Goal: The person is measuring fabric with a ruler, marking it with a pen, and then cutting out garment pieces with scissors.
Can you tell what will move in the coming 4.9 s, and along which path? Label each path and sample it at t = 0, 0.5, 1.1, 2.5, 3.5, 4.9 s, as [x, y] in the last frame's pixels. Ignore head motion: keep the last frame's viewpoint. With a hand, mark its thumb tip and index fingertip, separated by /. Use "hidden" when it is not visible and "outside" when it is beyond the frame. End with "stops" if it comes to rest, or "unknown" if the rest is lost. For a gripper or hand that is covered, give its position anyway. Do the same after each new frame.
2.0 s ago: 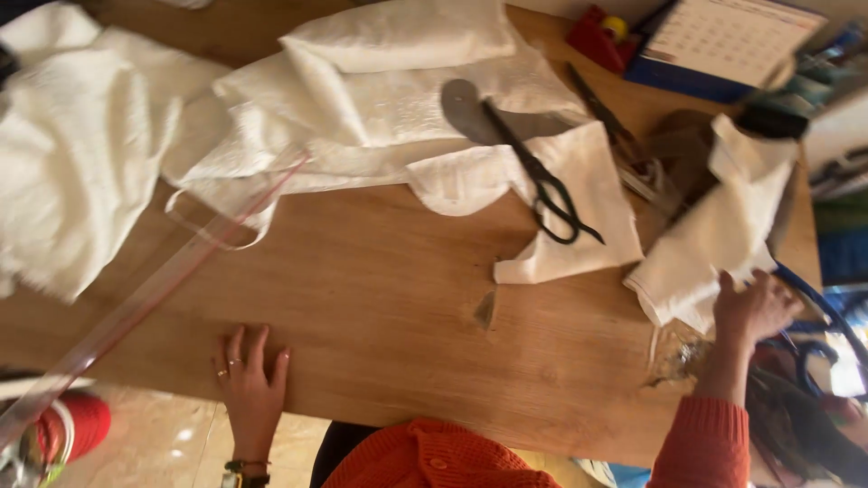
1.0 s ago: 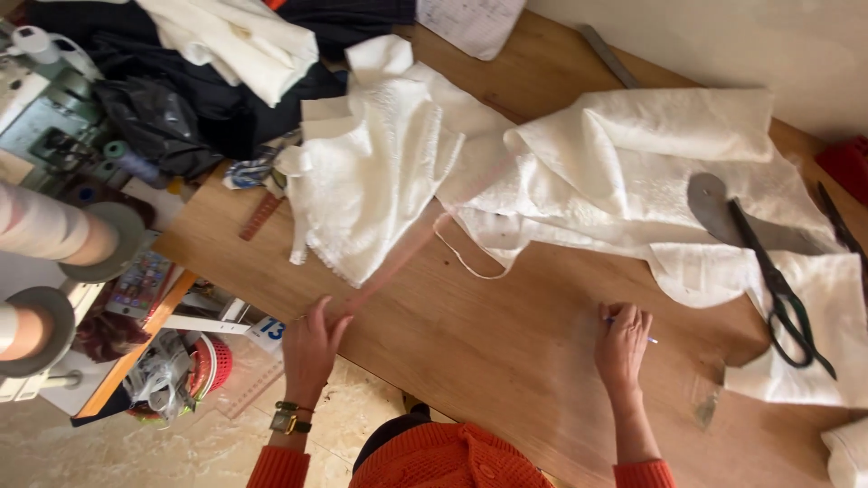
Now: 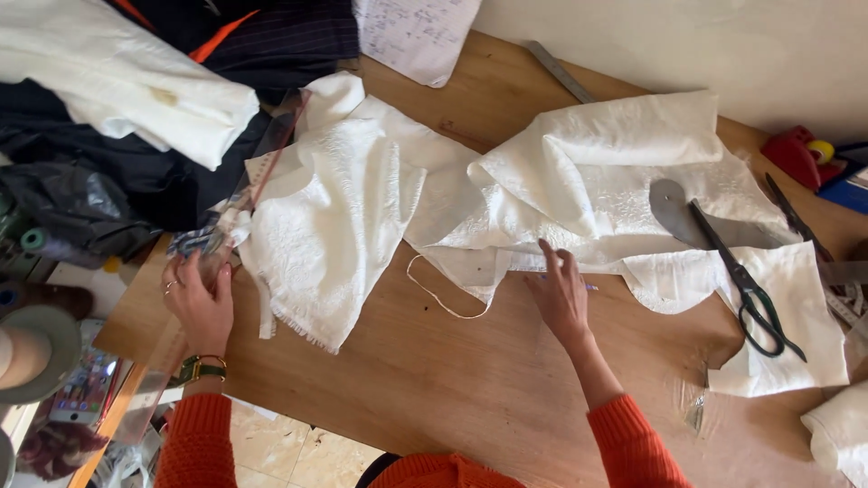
long clear ruler with red markings: [210, 278] [231, 277] stops
blue pen: [570, 282] [656, 189] [592, 233] [593, 294] hidden [785, 433]
white embossed fabric panel with frayed edge: [332, 224] [352, 237] [381, 244] [436, 292] [453, 318] [453, 318]
long folded white fabric remnant: [502, 210] [534, 175] [507, 170] [507, 170] [594, 187] [608, 202]
left hand: [231, 266]/[201, 250] [329, 234]/[304, 210] [435, 281]/[434, 271] [336, 311]/[303, 289] [290, 313]/[286, 309] [617, 424]/[610, 388]
right hand: [528, 275]/[542, 240] [628, 192]/[636, 163] [546, 242]/[548, 218] [543, 295]/[553, 270] [777, 248]/[822, 232] [781, 344]/[788, 316]

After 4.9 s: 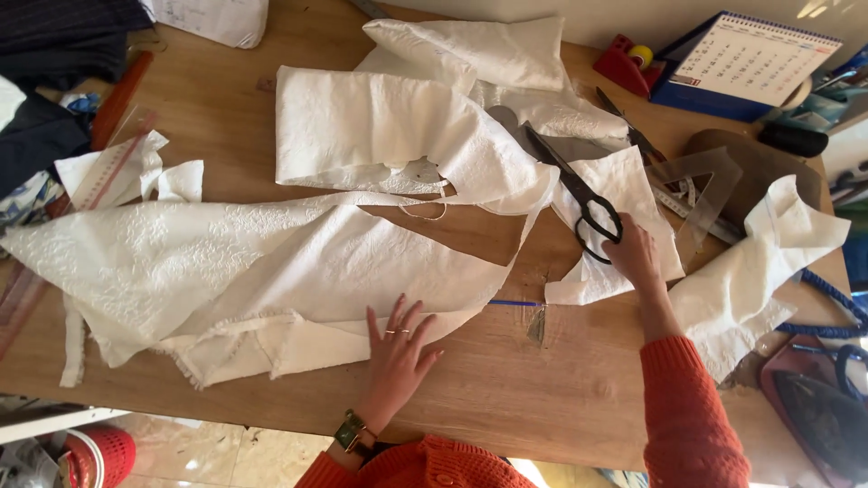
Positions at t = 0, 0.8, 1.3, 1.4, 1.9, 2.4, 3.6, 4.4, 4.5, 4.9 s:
blue pen: [515, 302] [515, 302] [515, 302] [515, 302] [515, 302] [515, 302] [566, 319] [310, 301] [561, 296] [655, 375]
large black tailor scissors: [576, 187] [595, 341] [567, 308] [542, 300] [505, 278] [557, 219] [585, 210] stops
white embossed fabric panel with frayed edge: [264, 278] [264, 278] [264, 278] [264, 278] [264, 280] [287, 279] [317, 294] [289, 288] [297, 281] [358, 275]
narrow frayed white fabric strip: hidden hidden hidden hidden hidden hidden hidden [333, 302] [502, 297] [528, 342]
white fabric offcut with thin tail: [125, 174] [125, 174] [125, 174] [125, 174] [128, 174] [125, 174] [162, 342] stops
left hand: [440, 348]/[431, 315] [463, 340]/[465, 315] [422, 271]/[429, 245] [397, 230]/[407, 195] [399, 220]/[399, 232] [254, 194]/[215, 192] [327, 379]/[323, 353] [263, 334]/[257, 297] [200, 316]/[185, 274] [117, 255]/[116, 267]
right hand: [608, 245]/[615, 218] [620, 355]/[579, 359] [590, 319]/[556, 326] [571, 305]/[548, 332] [524, 262]/[507, 317] [563, 258]/[571, 219] [595, 318]/[598, 309] [420, 305]/[403, 278] [599, 280]/[605, 265] [718, 345]/[698, 352]

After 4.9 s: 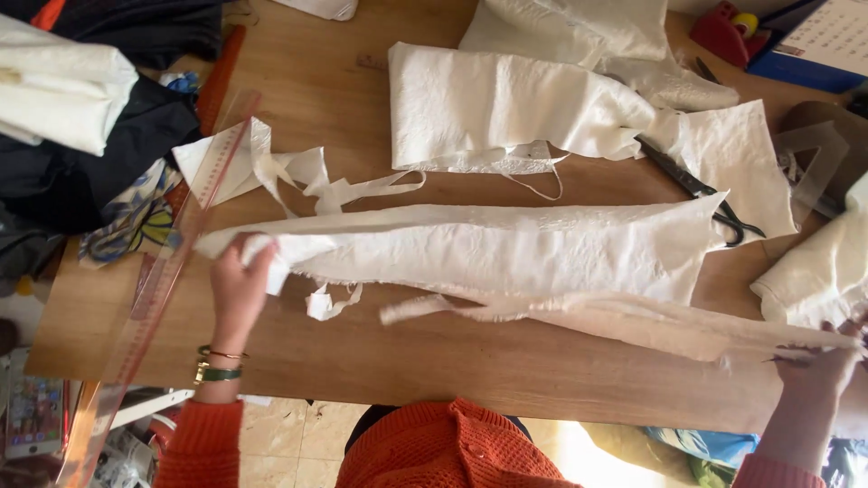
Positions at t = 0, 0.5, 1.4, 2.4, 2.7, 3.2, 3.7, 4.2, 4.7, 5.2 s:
blue pen: [814, 348] [802, 280] hidden outside outside outside outside outside hidden hidden
large black tailor scissors: [697, 187] [697, 187] [697, 187] [717, 204] [774, 340] [668, 428] [643, 410] [714, 382] [730, 366] [586, 367]
white embossed fabric panel with frayed edge: [488, 258] [307, 225] [398, 231] stops
narrow frayed white fabric strip: [651, 319] [664, 310] [696, 319] [696, 319] [696, 319] [696, 319] [696, 319] [696, 319] [658, 348] [371, 324]
white fabric offcut with thin tail: [251, 165] [251, 165] [251, 165] [251, 165] [251, 165] [251, 165] [251, 165] [251, 165] [251, 165] [297, 300]
right hand: [853, 317]/[827, 325] [784, 304]/[780, 270] outside [745, 254]/[757, 219] [772, 387]/[760, 358] [688, 438]/[629, 418] [650, 412]/[609, 400] [714, 399]/[687, 373] [742, 392]/[700, 361] [612, 395]/[566, 363]

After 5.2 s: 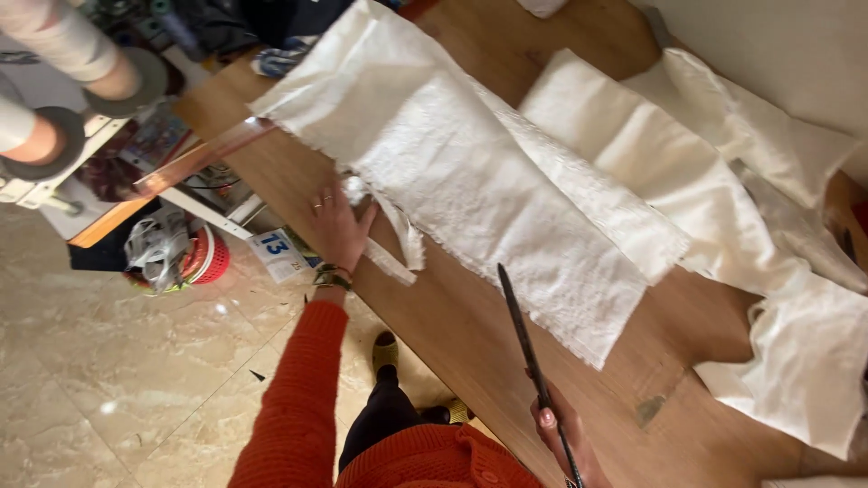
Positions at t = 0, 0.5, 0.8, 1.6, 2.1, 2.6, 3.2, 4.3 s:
large black tailor scissors: [538, 380] [442, 327] [403, 309] [413, 240] [568, 182] [473, 249] [470, 269] [729, 452]
white embossed fabric panel with frayed edge: [468, 176] [455, 169] [442, 162] [489, 179] [527, 171] stops
narrow frayed white fabric strip: [393, 237] [175, 291] [133, 302] [311, 262] [171, 253] [178, 340] [28, 261] hidden
white fabric offcut with thin tail: [355, 190] [253, 210] [218, 224] [324, 202] [271, 225] [185, 333] [23, 261] hidden
left hand: [378, 211]/[338, 183] [182, 291]/[182, 279] [92, 316]/[76, 317] [330, 273]/[309, 215] [170, 278]/[147, 265] [188, 356]/[199, 347] [54, 265]/outside [540, 351]/[560, 314]
right hand: [543, 409]/[524, 372] [448, 346]/[443, 329] [423, 314]/[425, 333] [444, 218]/[419, 263] [594, 167]/[565, 182] [497, 251]/[486, 291] [489, 273]/[482, 290] [691, 457]/[744, 462]

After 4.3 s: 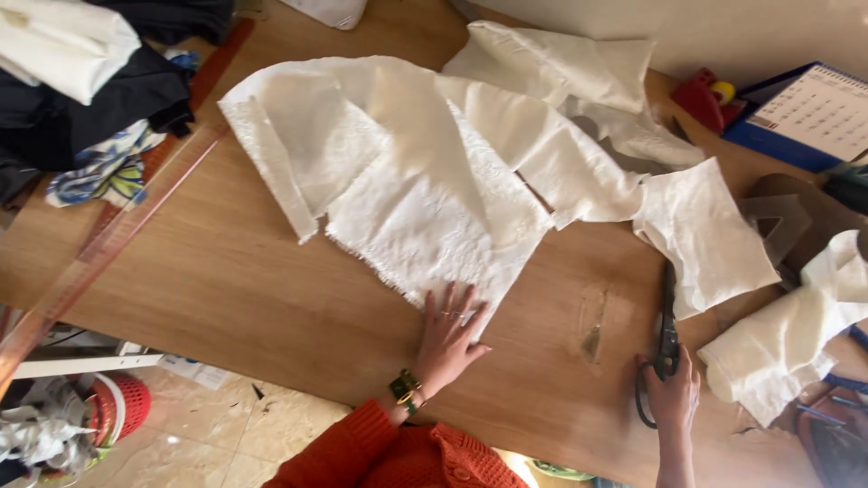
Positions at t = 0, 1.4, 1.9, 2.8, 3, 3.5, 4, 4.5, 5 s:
large black tailor scissors: [666, 346] [672, 329] stops
white embossed fabric panel with frayed edge: [400, 183] [321, 290] [360, 210] [447, 273] [448, 269] [436, 269] [438, 265] [429, 265] [426, 267]
left hand: [486, 344]/[486, 304] [213, 328]/[150, 301] [105, 182]/[115, 155] [226, 319]/[249, 289] [219, 318]/[239, 289] [204, 321]/[194, 283] [202, 316]/[200, 288] [205, 319]/[207, 288] [203, 322]/[207, 291]
right hand: [643, 361]/[682, 343] [303, 209]/[304, 203] [668, 123]/[682, 131] [652, 408]/[675, 425] [651, 417]/[686, 430] [656, 433]/[687, 424] [666, 425]/[680, 418] [656, 425]/[678, 415] [655, 421]/[677, 415]

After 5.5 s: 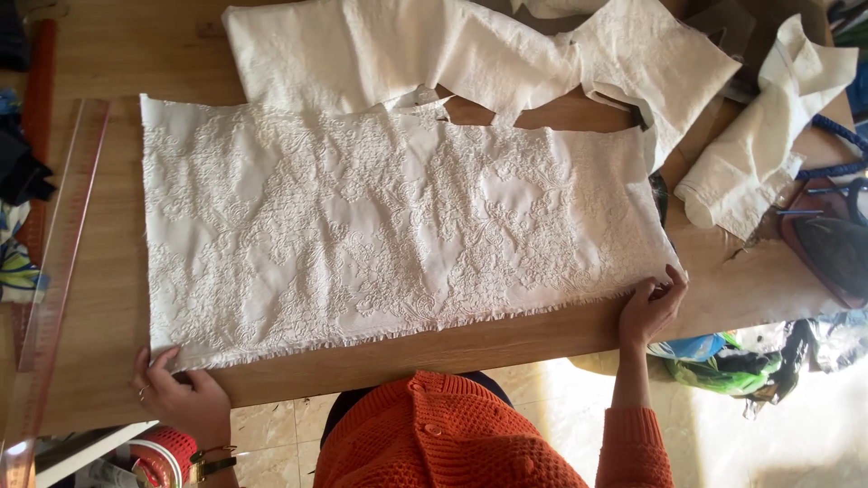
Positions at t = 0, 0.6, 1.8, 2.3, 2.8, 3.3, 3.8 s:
white embossed fabric panel with frayed edge: [400, 228] [400, 219] [442, 234] [312, 209] [314, 147] [382, 229] [395, 232]
left hand: [178, 366]/[175, 353] [151, 376]/[128, 368] [311, 275]/[253, 280] [221, 281]/[214, 292] outside [133, 148]/[131, 150] [156, 188]/[146, 199]
right hand: [657, 285]/[666, 270] [612, 261]/[625, 251] [240, 255]/[241, 234] unknown

